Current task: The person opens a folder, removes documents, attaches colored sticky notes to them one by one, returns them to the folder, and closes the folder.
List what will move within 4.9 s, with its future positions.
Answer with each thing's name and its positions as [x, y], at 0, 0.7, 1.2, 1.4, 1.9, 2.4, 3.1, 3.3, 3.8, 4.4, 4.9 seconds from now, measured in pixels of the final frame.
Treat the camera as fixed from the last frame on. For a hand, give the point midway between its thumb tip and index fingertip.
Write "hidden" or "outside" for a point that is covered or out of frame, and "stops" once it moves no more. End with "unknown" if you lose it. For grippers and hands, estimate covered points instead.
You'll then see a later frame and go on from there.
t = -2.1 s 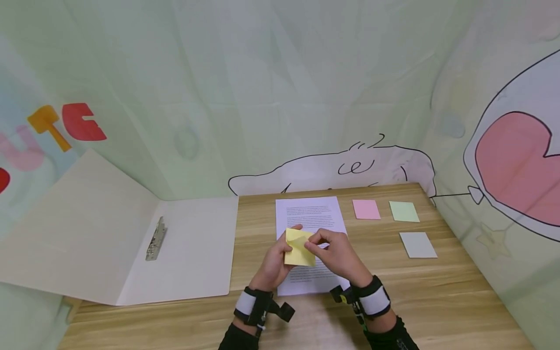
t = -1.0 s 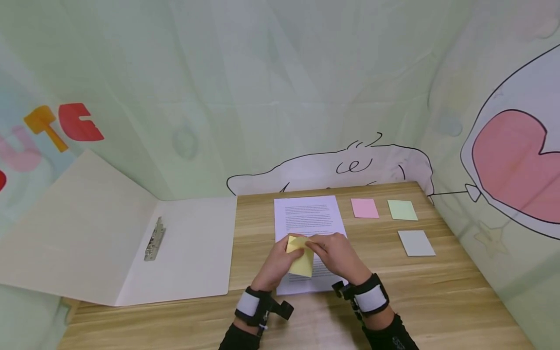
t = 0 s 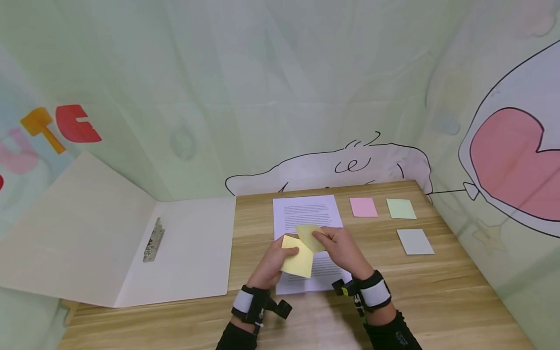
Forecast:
yellow sticky note pad: [298, 259] [289, 253] [243, 288] [232, 301] [218, 323] [216, 334] [203, 325] stops
single yellow sticky note: [310, 236] [329, 221] [326, 224] [324, 225] [319, 228] [317, 232] [310, 229] [303, 224] [291, 214] [285, 213] [284, 212]
left hand: [289, 241] [279, 241] [238, 273] [229, 282] [217, 296] [213, 302] [219, 284] [242, 268] [269, 238] [274, 228] [276, 229]
right hand: [304, 238] [327, 227] [323, 229] [320, 229] [316, 232] [316, 236] [305, 231] [298, 225] [285, 212] [280, 210] [279, 215]

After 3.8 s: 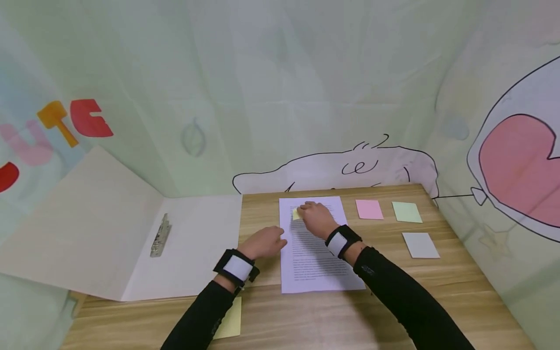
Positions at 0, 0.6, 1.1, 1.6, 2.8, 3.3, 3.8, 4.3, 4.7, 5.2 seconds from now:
left hand: [275, 237] [280, 227] [282, 228] [283, 225] [281, 227] [282, 229] [282, 230] [281, 229] [282, 228] [290, 234]
right hand: [291, 211] [286, 210] [285, 214] [282, 221] [279, 215] [290, 213] [302, 211] [338, 204] [347, 209] [348, 205]

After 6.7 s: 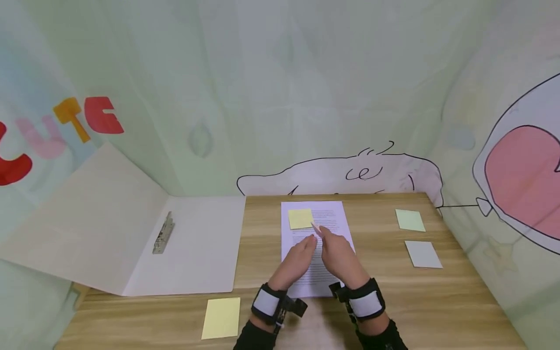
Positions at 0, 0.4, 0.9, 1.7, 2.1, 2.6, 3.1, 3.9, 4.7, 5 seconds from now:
pink sticky note pad: [317, 229] [304, 228] [302, 234] [307, 237] [307, 239] [305, 248] [309, 252] [309, 248] [291, 257] [255, 272]
single pink sticky note: hidden hidden hidden hidden [308, 229] [304, 230] [301, 234] [318, 226] [323, 227] [324, 227]
left hand: [306, 236] [294, 226] [292, 222] [295, 224] [297, 229] [297, 227] [300, 231] [295, 232] [280, 243] [245, 260]
right hand: [310, 231] [294, 237] [292, 243] [299, 240] [301, 241] [298, 240] [296, 237] [313, 228] [320, 230] [321, 231]

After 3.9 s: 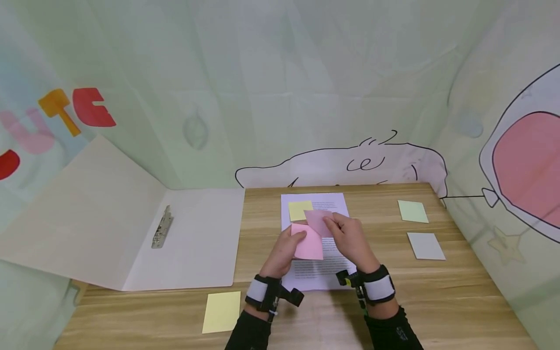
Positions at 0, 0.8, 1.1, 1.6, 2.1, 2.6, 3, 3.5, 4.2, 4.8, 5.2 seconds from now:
pink sticky note pad: [309, 244] [290, 254] [253, 270] [193, 299] [181, 315] [183, 316] [190, 316] [184, 318] stops
single pink sticky note: [318, 221] [323, 221] [324, 221] [324, 224] [325, 225] [321, 231] [325, 235] [337, 235] [327, 254] stops
left hand: [295, 226] [280, 238] [244, 255] [183, 281] [171, 296] [173, 296] [179, 296] [187, 286] [306, 272] [315, 272] [317, 275]
right hand: [314, 223] [321, 225] [321, 226] [322, 227] [322, 228] [316, 235] [320, 240] [325, 240] [318, 254] [318, 260] [317, 264]

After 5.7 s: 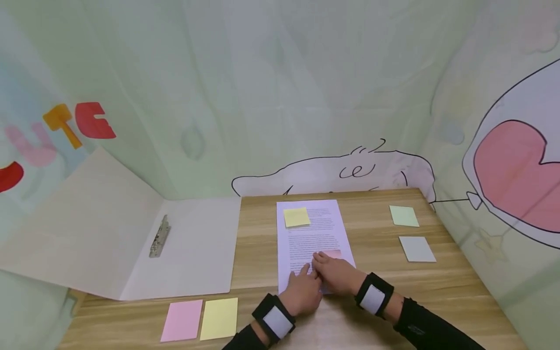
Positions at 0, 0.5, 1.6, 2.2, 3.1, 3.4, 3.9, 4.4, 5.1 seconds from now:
single pink sticky note: [332, 255] [332, 254] [326, 265] [328, 268] hidden hidden hidden hidden hidden
stapled printed document: [314, 243] [314, 243] [314, 243] [317, 250] [324, 258] [324, 260] [326, 271] [329, 277] [333, 282]
left hand: [311, 282] [311, 283] [305, 285] [309, 287] [307, 264] [292, 245] [248, 216] [216, 200] [213, 207]
right hand: [304, 269] [304, 266] [326, 279] [326, 276] [334, 257] [330, 257] [329, 263] [331, 266] [334, 265]

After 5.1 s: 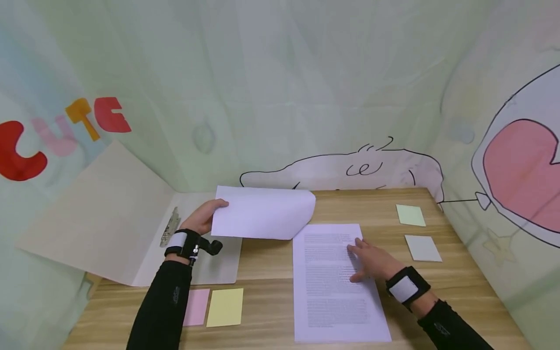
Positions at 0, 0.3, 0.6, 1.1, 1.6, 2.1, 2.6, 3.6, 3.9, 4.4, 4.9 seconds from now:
pale gray sticky note pad: [423, 248] [423, 248] [423, 248] [423, 248] [423, 248] [423, 248] [409, 239] [413, 237] [403, 234] [382, 228] [316, 231]
left hand: [221, 201] [212, 214] [209, 217] [204, 212] [203, 212] [221, 213] [266, 257] [288, 265] [291, 263] [301, 246] [299, 232]

